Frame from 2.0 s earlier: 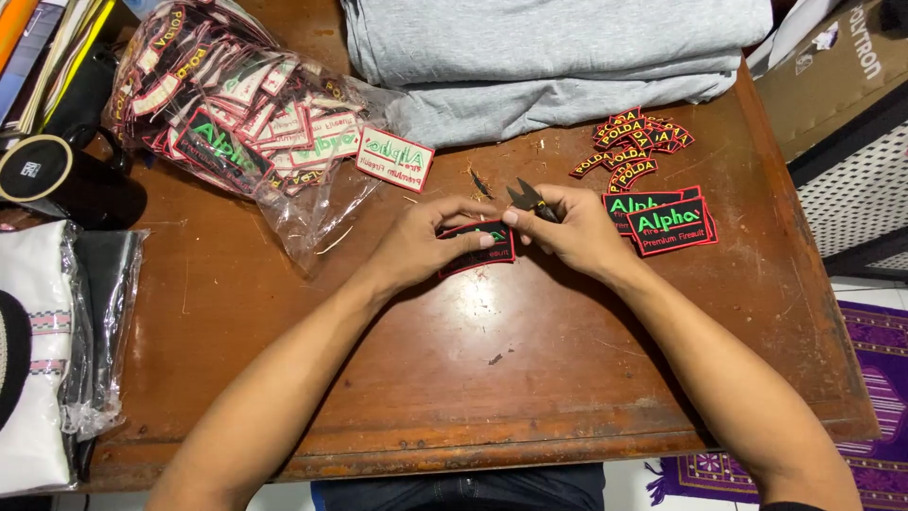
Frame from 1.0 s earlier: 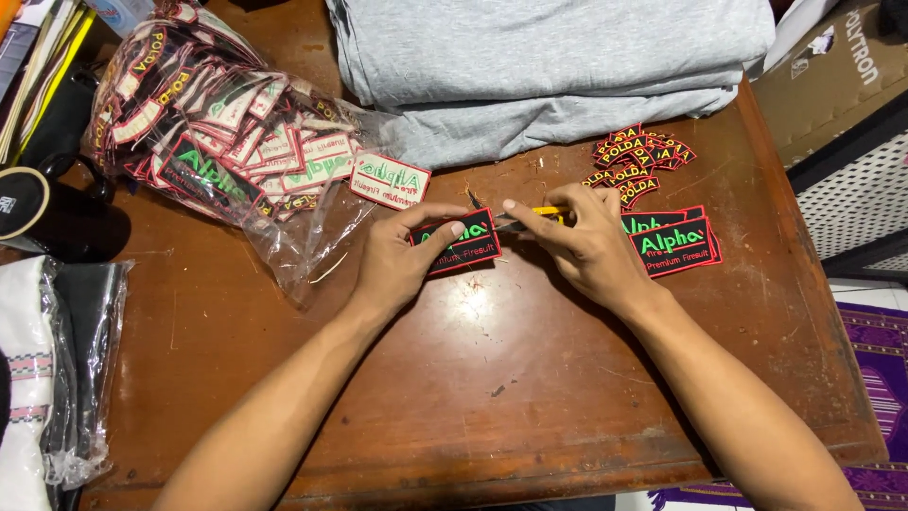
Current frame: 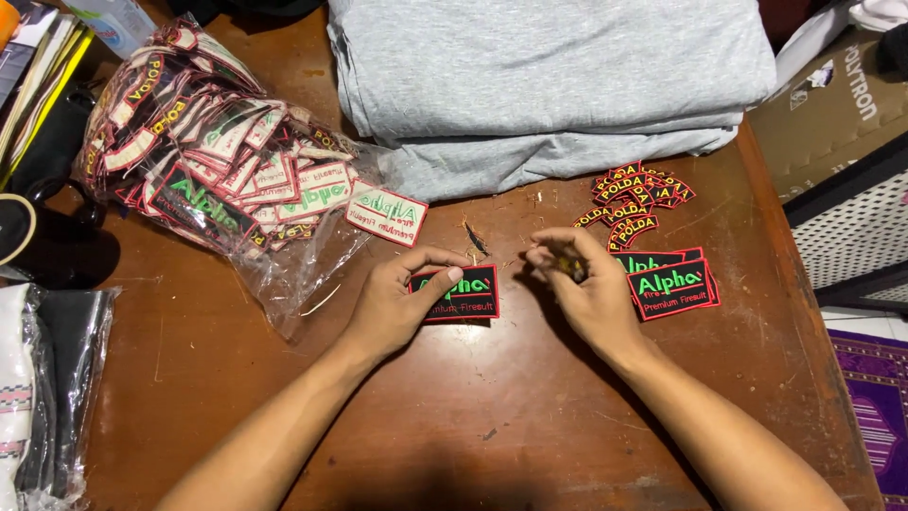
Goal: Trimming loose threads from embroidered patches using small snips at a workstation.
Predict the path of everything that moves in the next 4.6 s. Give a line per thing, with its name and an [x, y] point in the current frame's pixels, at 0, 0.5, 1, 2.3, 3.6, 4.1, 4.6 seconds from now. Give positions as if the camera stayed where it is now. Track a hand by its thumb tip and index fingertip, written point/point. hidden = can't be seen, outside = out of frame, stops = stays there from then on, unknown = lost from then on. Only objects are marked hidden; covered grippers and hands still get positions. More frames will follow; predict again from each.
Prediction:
black Alpha embroidered patch with red border: [454, 294] [454, 295] [452, 281] [450, 278] [453, 283] [451, 278] [448, 276]
yellow-handled thread snips: [562, 260] [527, 302] [549, 292] [527, 257] [527, 266] stops
right hand: [526, 258]/[528, 241] [493, 306]/[487, 307] [513, 277]/[511, 288] [520, 271]/[511, 245] [514, 283]/[503, 264] [517, 281]/[506, 264] [512, 284]/[499, 267]

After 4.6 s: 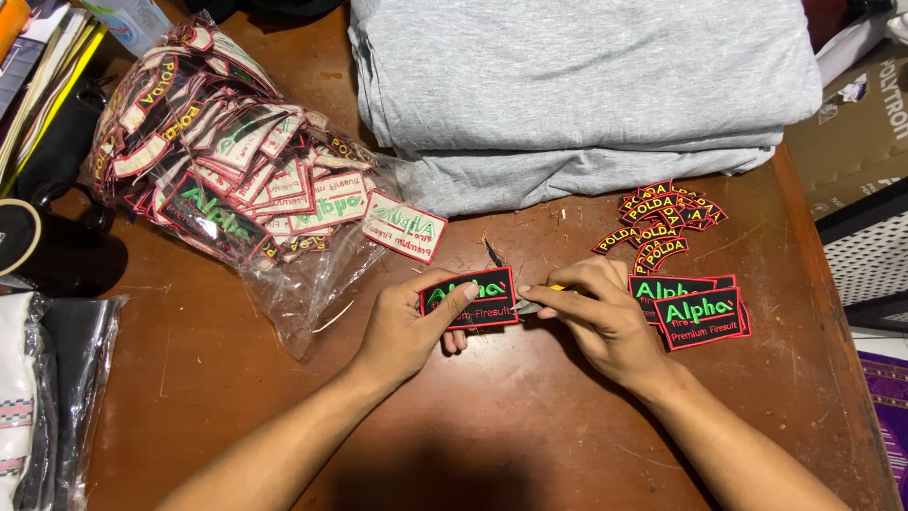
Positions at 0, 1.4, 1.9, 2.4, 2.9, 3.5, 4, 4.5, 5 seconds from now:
black Alpha embroidered patch with red border: [470, 299] [459, 297] [488, 329] [500, 337] [499, 338] [501, 337] [482, 343] [470, 338] [470, 337]
yellow-handled thread snips: [550, 292] [541, 295] [533, 298] [536, 302] [535, 303] [535, 303] [551, 281] [546, 294] [543, 300]
left hand: [473, 292]/[480, 292] [480, 303]/[474, 247] [476, 303]/[473, 289] [483, 309]/[498, 297] [483, 314]/[498, 302] [482, 316]/[496, 304] [489, 302]/[500, 287] [489, 302]/[490, 285] [484, 301]/[487, 285]
right hand: [538, 313]/[524, 294] [533, 316]/[529, 270] [534, 314]/[526, 284] [536, 315]/[526, 289] [539, 315]/[526, 293] [541, 315]/[528, 295] [558, 289]/[538, 265] [545, 294]/[528, 273] [543, 300]/[521, 288]

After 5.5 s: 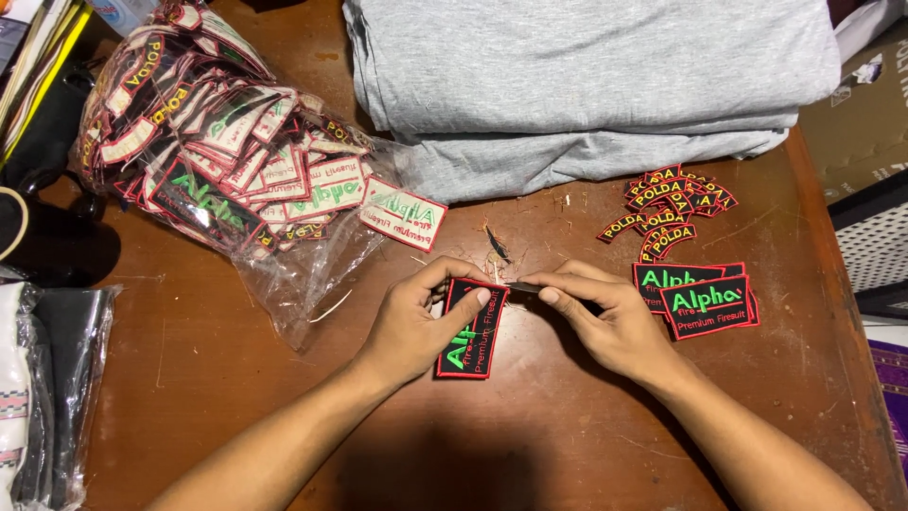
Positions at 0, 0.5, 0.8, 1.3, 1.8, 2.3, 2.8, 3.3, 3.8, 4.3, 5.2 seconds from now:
black Alpha embroidered patch with red border: [471, 328] [471, 328] [471, 328] [469, 322] [470, 325] [471, 327] [471, 327] [474, 327] [487, 360] [486, 323] [496, 304]
yellow-handled thread snips: [545, 291] [543, 289] [543, 291] [544, 285] [543, 288] [538, 292] [538, 294] [555, 264] [545, 322] [562, 301] [565, 285]
left hand: [485, 292]/[488, 276] [484, 292]/[487, 275] [486, 293]/[488, 277] [484, 291]/[487, 280] [485, 294]/[488, 283] [485, 297]/[490, 285] [485, 298]/[490, 287] [485, 298]/[487, 285] [501, 316]/[508, 315] [459, 267]/[474, 254] [483, 296]/[495, 276]
right hand: [543, 290]/[520, 278] [543, 291]/[520, 276] [541, 294]/[518, 277] [543, 300]/[531, 273] [544, 300]/[532, 277] [540, 302]/[528, 283] [540, 302]/[526, 284] [560, 273]/[546, 246] [516, 330]/[512, 326] [524, 307]/[526, 315] [539, 295]/[545, 307]

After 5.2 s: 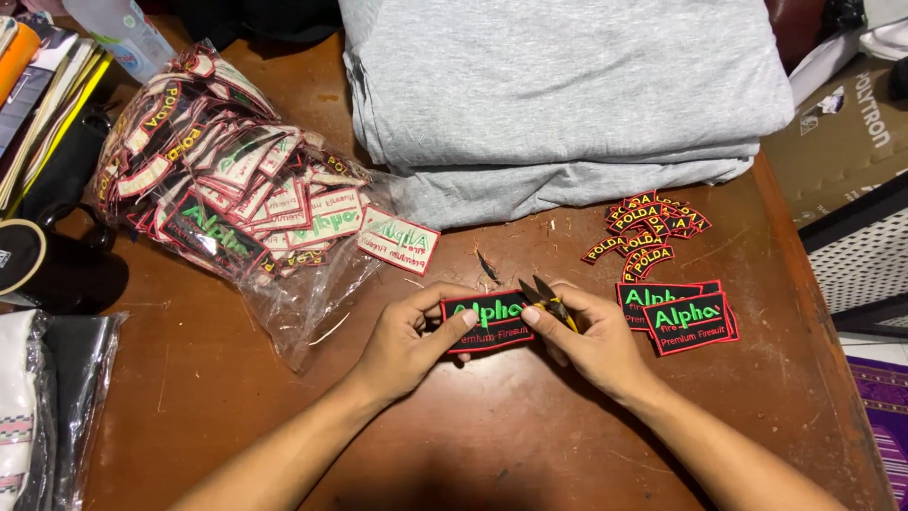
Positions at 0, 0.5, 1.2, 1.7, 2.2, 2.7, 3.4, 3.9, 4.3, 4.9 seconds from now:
black Alpha embroidered patch with red border: [487, 322] [489, 304] [482, 295] [487, 308] [488, 299] [487, 298] [503, 328] [483, 300] [493, 316] [496, 317]
yellow-handled thread snips: [552, 304] [555, 297] [540, 288] [551, 293] [543, 298] [538, 293] [552, 284] [538, 292] [532, 301] [534, 304]
left hand: [475, 314]/[486, 295] [471, 302]/[477, 292] [461, 296]/[478, 291] [471, 310]/[482, 304] [467, 301]/[483, 297] [470, 299]/[484, 301] [483, 333]/[498, 317] [462, 300]/[474, 296] [480, 310]/[493, 312] [487, 310]/[501, 315]
right hand: [527, 314]/[534, 324] [537, 310]/[532, 310] [541, 300]/[536, 270] [546, 302]/[544, 271] [541, 310]/[538, 279] [540, 304]/[536, 278] [554, 296]/[551, 267] [536, 309]/[530, 281] [534, 317]/[524, 290] [533, 318]/[520, 297]

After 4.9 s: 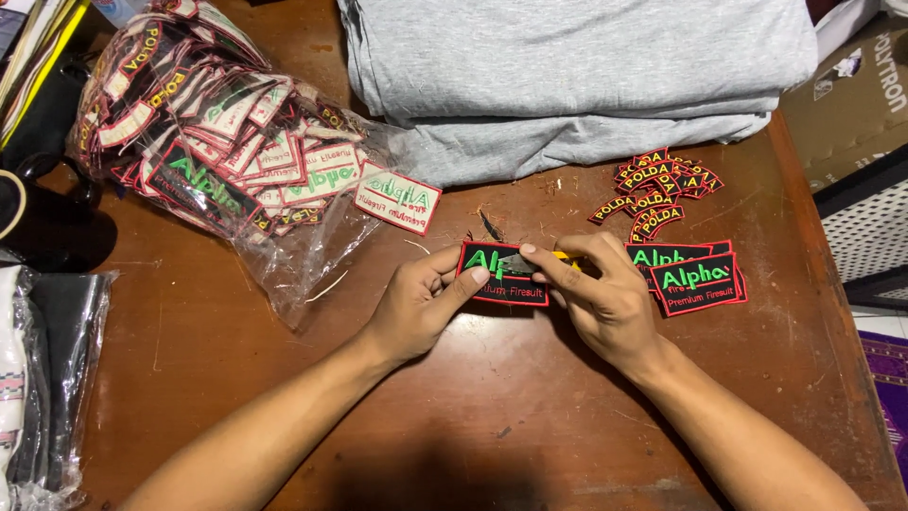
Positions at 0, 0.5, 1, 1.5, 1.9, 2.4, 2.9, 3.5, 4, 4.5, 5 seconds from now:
black Alpha embroidered patch with red border: [502, 274] [504, 277] [498, 262] [497, 263] [499, 264] [501, 263] [493, 250] stops
yellow-handled thread snips: [541, 261] [544, 264] [542, 261] [540, 263] [541, 267] [542, 267] [543, 265] [536, 263] [535, 263] [535, 267] [524, 290]
left hand: [493, 266]/[507, 272] [493, 268]/[507, 274] [484, 253]/[505, 246] [473, 253]/[501, 243] [474, 254]/[501, 245] [475, 255]/[501, 245] [465, 247]/[491, 235] [461, 243]/[486, 233] [464, 246]/[486, 231] [470, 245]/[493, 232] [462, 244]/[484, 230]
right hand: [540, 276]/[527, 254] [542, 276]/[527, 255] [543, 279]/[527, 252] [538, 275]/[523, 256] [538, 273]/[521, 257] [542, 273]/[523, 259] [550, 274]/[531, 262] [544, 271]/[521, 255] [534, 275]/[517, 258] [543, 277]/[519, 264] [535, 303]/[503, 295]

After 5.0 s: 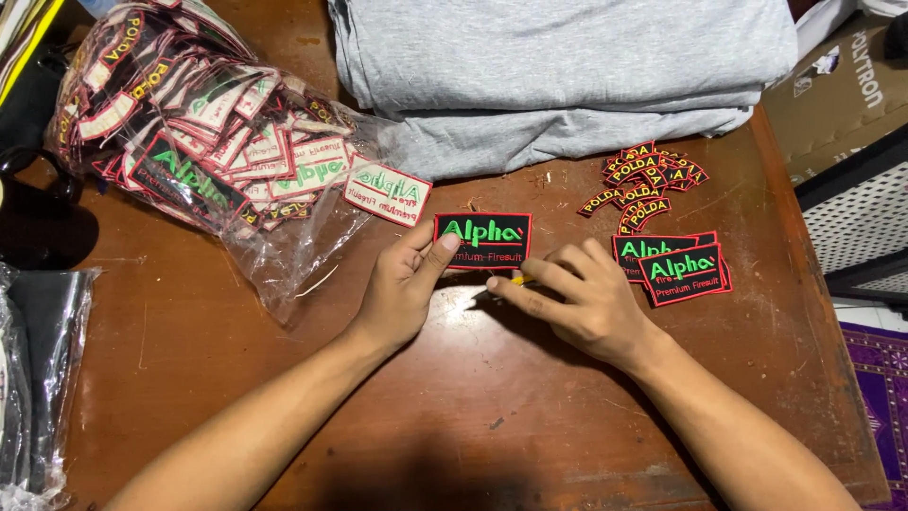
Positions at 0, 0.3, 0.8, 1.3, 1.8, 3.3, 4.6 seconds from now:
yellow-handled thread snips: [515, 281] [528, 263] [524, 258] [515, 281] [527, 253] [524, 262] [567, 243]
right hand: [527, 293]/[494, 286] [538, 272]/[511, 259] [530, 268]/[506, 253] [518, 295]/[496, 282] [530, 266]/[510, 250] [542, 275]/[506, 258] [527, 256]/[531, 237]

